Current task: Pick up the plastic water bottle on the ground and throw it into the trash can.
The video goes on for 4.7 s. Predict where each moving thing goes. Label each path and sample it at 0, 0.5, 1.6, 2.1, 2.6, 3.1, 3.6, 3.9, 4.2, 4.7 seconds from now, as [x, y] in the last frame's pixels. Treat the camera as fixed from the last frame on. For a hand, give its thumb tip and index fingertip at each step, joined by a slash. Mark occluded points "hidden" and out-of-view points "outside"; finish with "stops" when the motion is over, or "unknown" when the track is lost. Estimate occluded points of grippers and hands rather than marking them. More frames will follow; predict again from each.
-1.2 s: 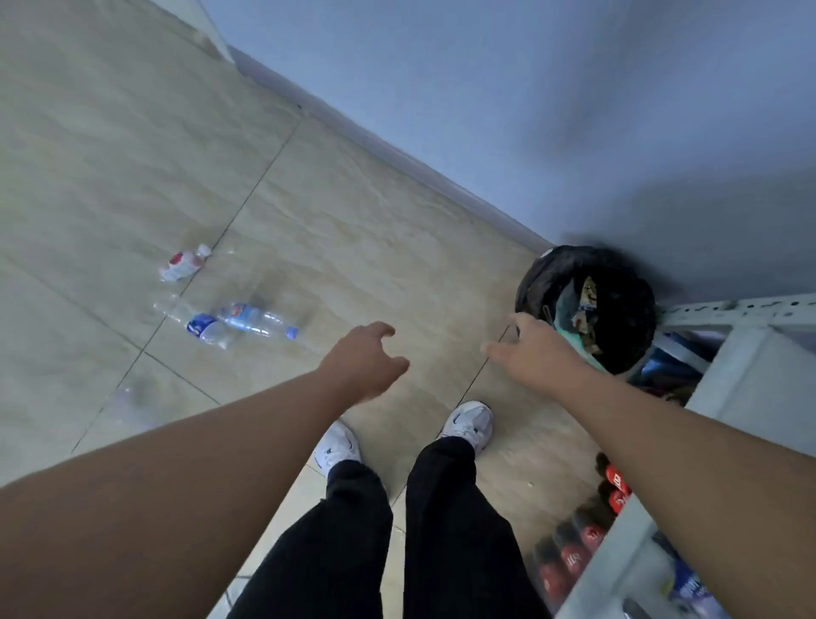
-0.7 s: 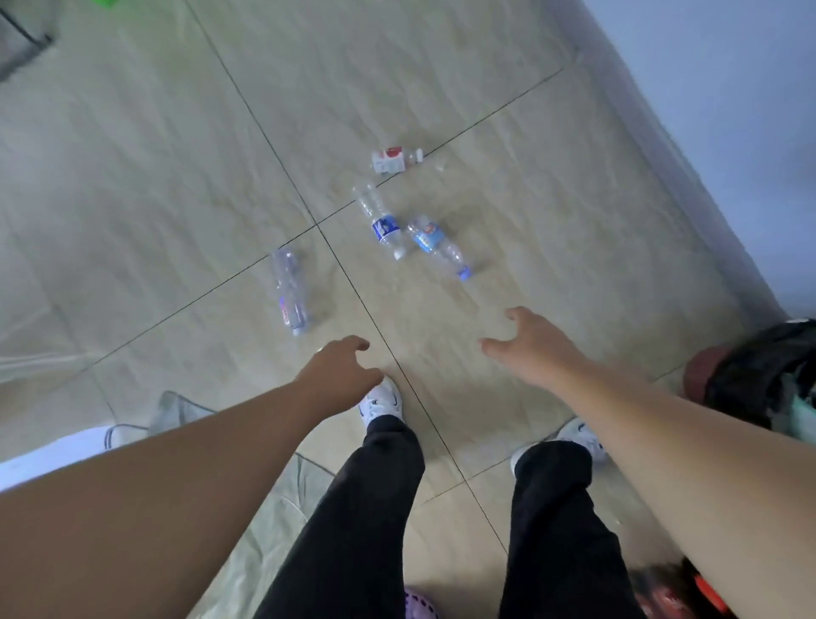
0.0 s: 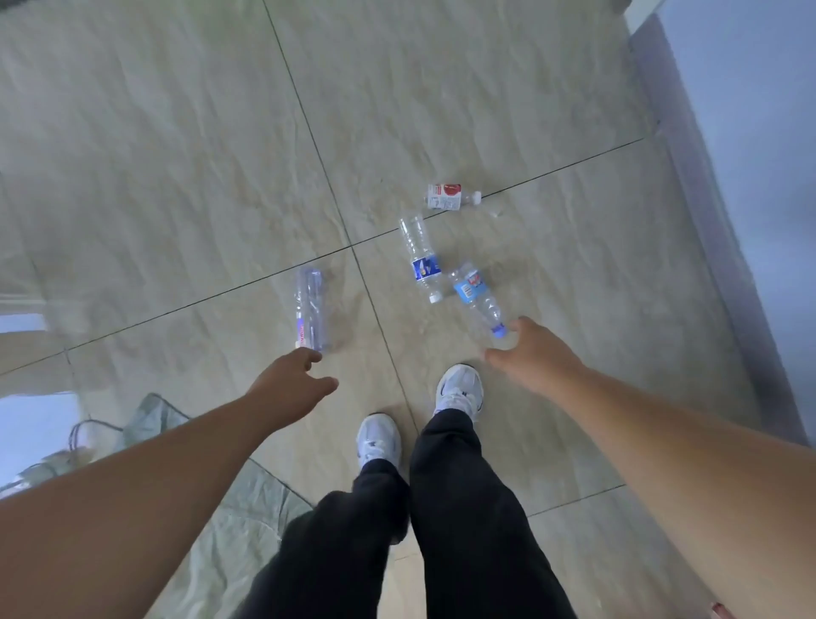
clear unlabeled plastic bottle: [310, 308] [312, 309] [456, 263] [624, 354] [760, 527] outside outside stops
water bottle with light blue label and blue cap: [478, 299] [476, 296] [549, 297] [709, 441] outside outside outside stops
left hand: [336, 381]/[320, 354] [332, 330]/[304, 307] [486, 286]/[454, 259] [729, 410]/[686, 380] outside outside outside [802, 499]/[739, 446] [632, 403]/[583, 371] [496, 347]/[458, 345]
right hand: [482, 352]/[505, 333] [467, 307]/[487, 295] [555, 290]/[561, 294] [804, 470]/[775, 471] outside outside outside outside [762, 424]/[769, 400] [592, 291]/[602, 272]

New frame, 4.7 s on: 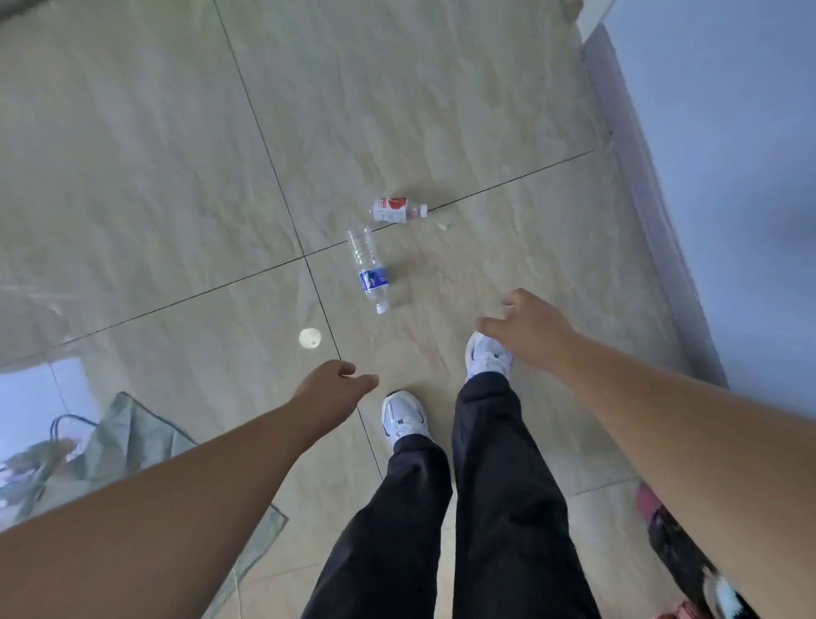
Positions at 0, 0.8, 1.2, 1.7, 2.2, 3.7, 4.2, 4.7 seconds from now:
water bottle with dark blue label and white cap: [370, 269] [368, 264] [373, 266] [366, 226] [463, 244] outside [763, 541] [728, 516]
small bottle with red and white label: [398, 211] [398, 211] [398, 208] [428, 198] [553, 280] outside [737, 579] [722, 558]
left hand: [377, 373]/[354, 368] [395, 278]/[366, 279] [391, 274]/[379, 283] [384, 231]/[375, 240] [480, 272]/[466, 279] outside [787, 563]/[785, 547] [749, 542]/[753, 522]
right hand: [475, 320]/[500, 298] [409, 226]/[419, 204] [395, 225]/[413, 213] [419, 208]/[438, 218] [553, 279]/[528, 311] outside [752, 597]/[753, 608] [731, 563]/[741, 580]

